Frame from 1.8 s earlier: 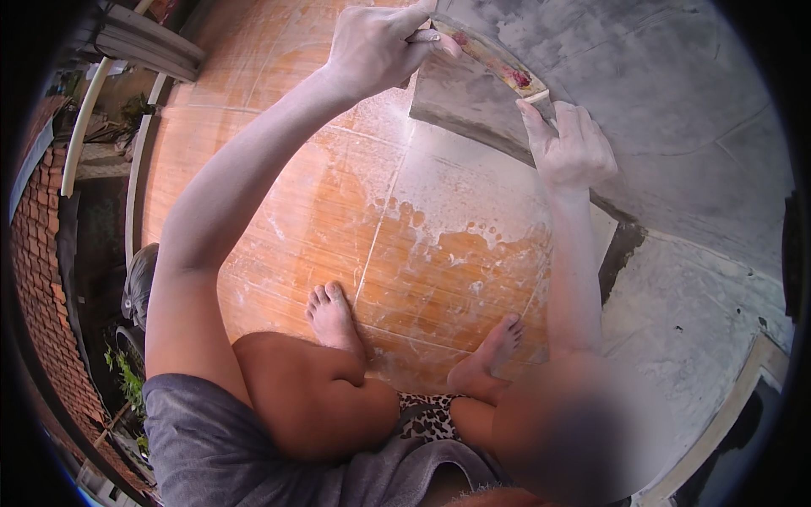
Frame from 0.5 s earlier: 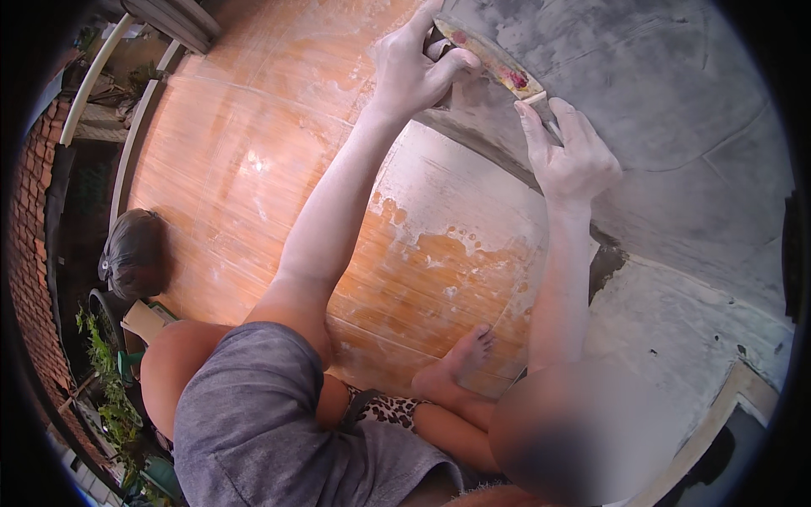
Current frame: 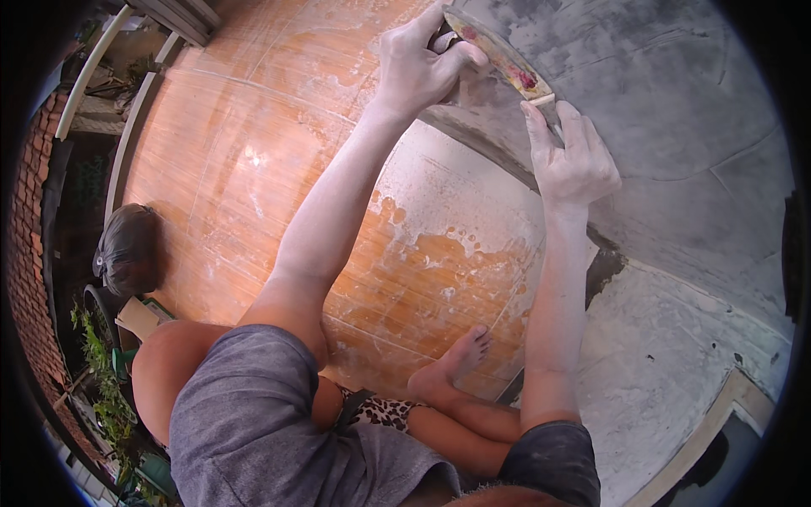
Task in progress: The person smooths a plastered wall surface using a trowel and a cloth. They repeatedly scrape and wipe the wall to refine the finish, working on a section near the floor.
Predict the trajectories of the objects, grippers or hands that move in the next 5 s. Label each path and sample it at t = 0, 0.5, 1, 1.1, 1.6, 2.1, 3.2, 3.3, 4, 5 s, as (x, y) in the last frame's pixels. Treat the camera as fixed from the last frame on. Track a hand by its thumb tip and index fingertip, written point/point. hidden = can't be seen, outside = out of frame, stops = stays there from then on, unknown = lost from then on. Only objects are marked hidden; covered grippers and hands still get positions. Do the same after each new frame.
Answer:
small pointed metal trowel: (509, 66) (510, 67) (494, 62) (492, 60) (505, 84) (494, 87) (500, 89) (500, 91) (481, 43) (512, 40)
crumpled gray sanding cloth: (442, 42) (439, 40) (425, 35) (423, 34) (461, 119) (477, 98) (497, 119) (498, 121) (463, 64) (517, 118)
left hand: (474, 50)/(469, 28) (463, 42)/(462, 31) (443, 32)/(444, 23) (456, 35)/(438, 16) (497, 69)/(432, 21) (481, 44)/(485, 59) (480, 39)/(485, 57) (481, 42)/(486, 60) (491, 41)/(488, 50) (540, 56)/(508, 54)
right hand: (524, 106)/(556, 108) (520, 102)/(553, 107) (503, 99)/(540, 106) (498, 100)/(537, 108) (512, 122)/(540, 130) (494, 127)/(510, 128) (494, 129)/(507, 132) (492, 130)/(504, 133) (475, 122)/(477, 121) (528, 116)/(541, 95)

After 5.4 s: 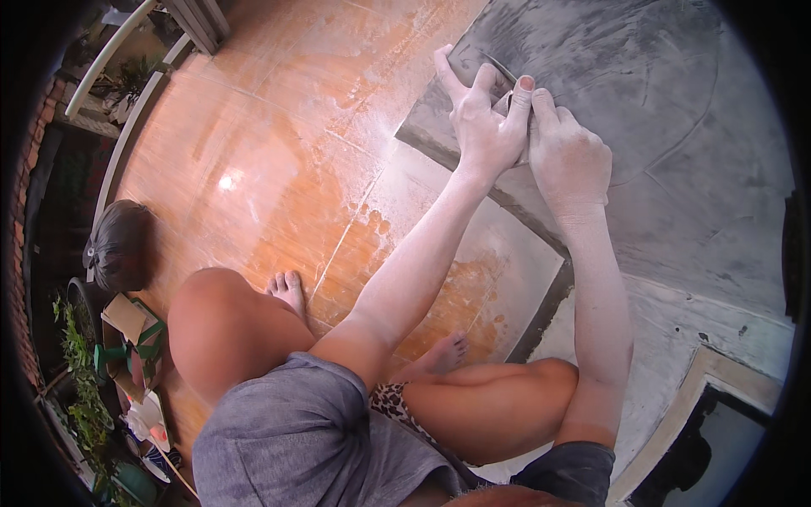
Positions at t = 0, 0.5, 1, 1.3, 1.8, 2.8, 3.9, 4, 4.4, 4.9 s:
small pointed metal trowel: (507, 75) (488, 78) (490, 66) (471, 88) (482, 70) (484, 60) (556, 191) (566, 187) (552, 192) (559, 196)
left hand: (528, 81)/(503, 88) (505, 80)/(496, 96) (500, 81)/(491, 93) (486, 85)/(478, 96) (498, 70)/(488, 79) (490, 73)/(482, 82) (474, 77)/(469, 88) (476, 77)/(472, 85) (471, 79)/(469, 88) (473, 90)/(472, 100)
right hand: (540, 116)/(542, 102) (521, 124)/(522, 112) (519, 117)/(521, 105) (504, 124)/(503, 109) (515, 111)/(518, 99) (512, 111)/(514, 102) (496, 114)/(497, 103) (499, 113)/(500, 102) (492, 119)/(492, 107) (497, 128)/(500, 119)

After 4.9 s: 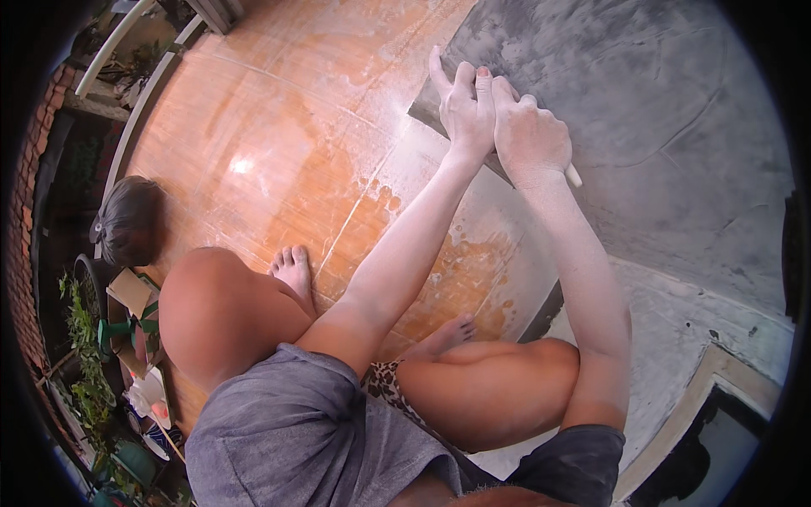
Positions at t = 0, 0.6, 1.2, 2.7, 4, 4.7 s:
small pointed metal trowel: (573, 175) (609, 184) (494, 50) (499, 52) (520, 88) (475, 43)
left hand: (486, 64)/(485, 76) (518, 56)/(506, 57) (511, 54)/(507, 64) (517, 59)/(511, 70) (502, 65)/(497, 72) (483, 52)/(491, 68)
right hand: (510, 104)/(514, 95) (540, 92)/(543, 79) (530, 100)/(532, 83) (528, 99)/(531, 85) (528, 107)/(529, 73) (509, 104)/(495, 58)

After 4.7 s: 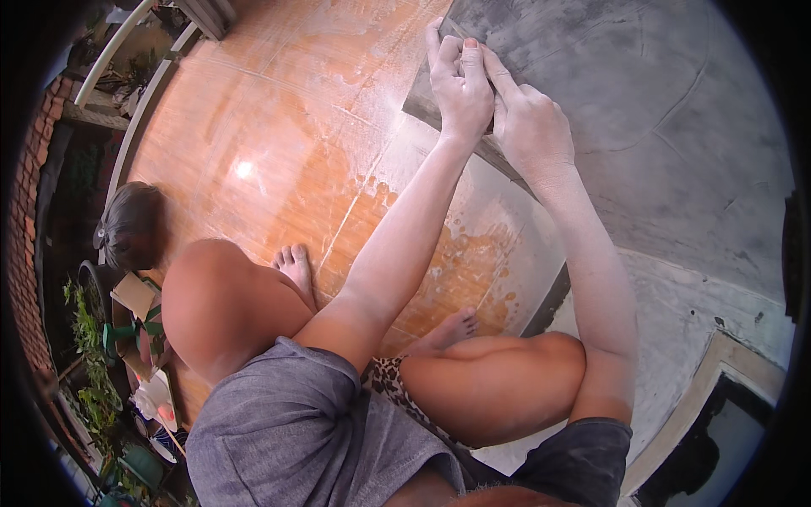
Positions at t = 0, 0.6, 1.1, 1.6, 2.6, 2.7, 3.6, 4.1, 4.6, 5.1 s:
small pointed metal trowel: (461, 34) (486, 71) (486, 60) (486, 49) (480, 58) (488, 48) (492, 32) (480, 49) (468, 66) (473, 56)
crumpled gray sanding cloth: (492, 109) (487, 113) (496, 111) (505, 109) (510, 142) (516, 142) (511, 140) (508, 139) hidden hidden
left hand: (470, 43)/(479, 59) (470, 43)/(475, 55) (467, 48)/(473, 60) (506, 50)/(480, 53) (496, 58)/(493, 84) (502, 56)/(498, 81) (505, 49)/(503, 72) (497, 52)/(495, 78) (484, 63)/(483, 85) (490, 54)/(489, 76)
right hand: (499, 94)/(483, 48) (498, 87)/(483, 45) (498, 100)/(481, 55) (526, 101)/(508, 54) (523, 116)/(508, 73) (526, 116)/(517, 73) (530, 113)/(524, 70) (522, 112)/(513, 69) (520, 117)/(502, 78) (523, 110)/(508, 70)

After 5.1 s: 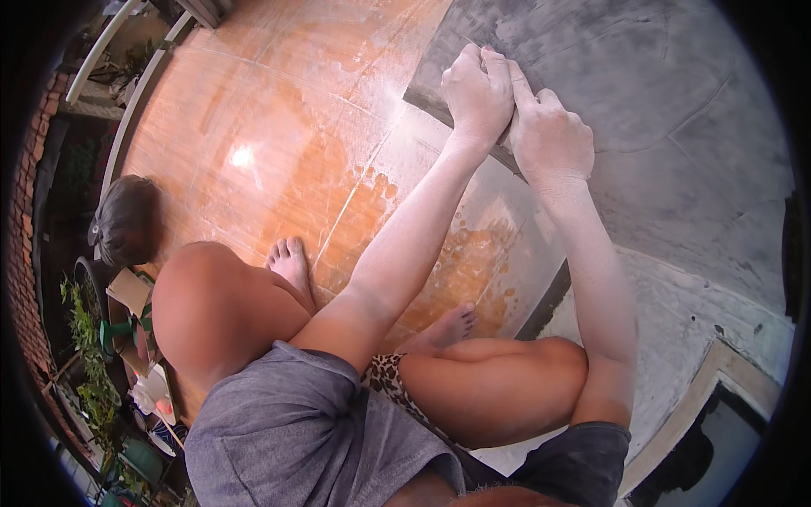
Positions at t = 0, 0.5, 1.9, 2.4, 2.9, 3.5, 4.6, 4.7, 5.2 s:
small pointed metal trowel: (479, 46) (493, 25) (498, 26) (532, 175) (494, 270) (506, 269) (510, 279) (512, 273) (508, 267)
crumpled gray sanding cloth: hidden hidden hidden (427, 86) (450, 50) (451, 40) (445, 46) (439, 60) (445, 51)
left hand: (497, 44)/(495, 67) (512, 40)/(506, 59) (510, 38)/(507, 64) (401, 67)/(395, 69) (451, 30)/(426, 15) (466, 11)/(458, 25) (455, 16)/(448, 35) (446, 34)/(440, 45) (448, 20)/(447, 42)
right hand: (530, 104)/(515, 61) (543, 102)/(531, 59) (541, 102)/(534, 60) (547, 199)/(545, 189) (512, 279)/(510, 277) (522, 278)/(521, 276) (525, 286)/(523, 284) (528, 281)/(527, 281) (525, 276)/(524, 276)

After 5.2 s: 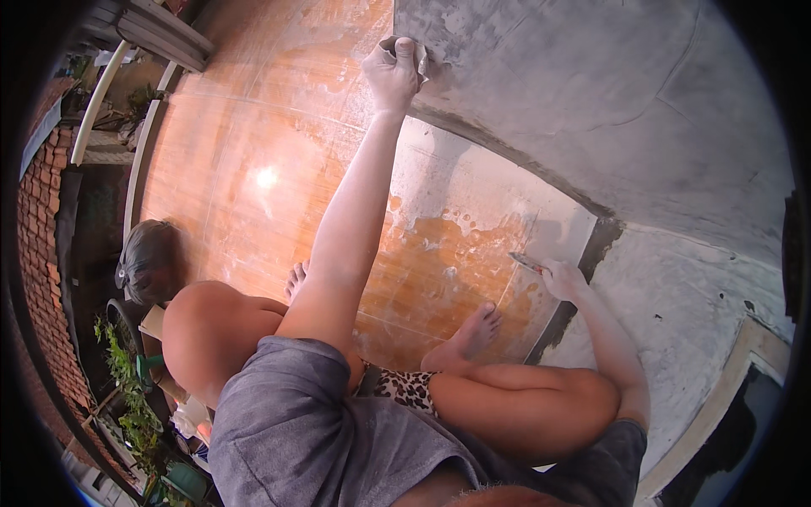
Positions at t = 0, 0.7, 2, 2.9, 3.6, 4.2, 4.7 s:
small pointed metal trowel: (528, 262) (531, 264) (517, 268) (517, 270) (516, 266) (522, 247) (519, 249)
crumpled gray sanding cloth: (413, 57) (420, 40) (427, 25) (416, 24) (427, 59) (419, 65) (427, 45)
left hand: (406, 26)/(414, 46) outside/(411, 19) outside/(415, 27) (399, 9)/(413, 19) (426, 35)/(421, 32) (417, 32)/(412, 33) (420, 24)/(416, 30)

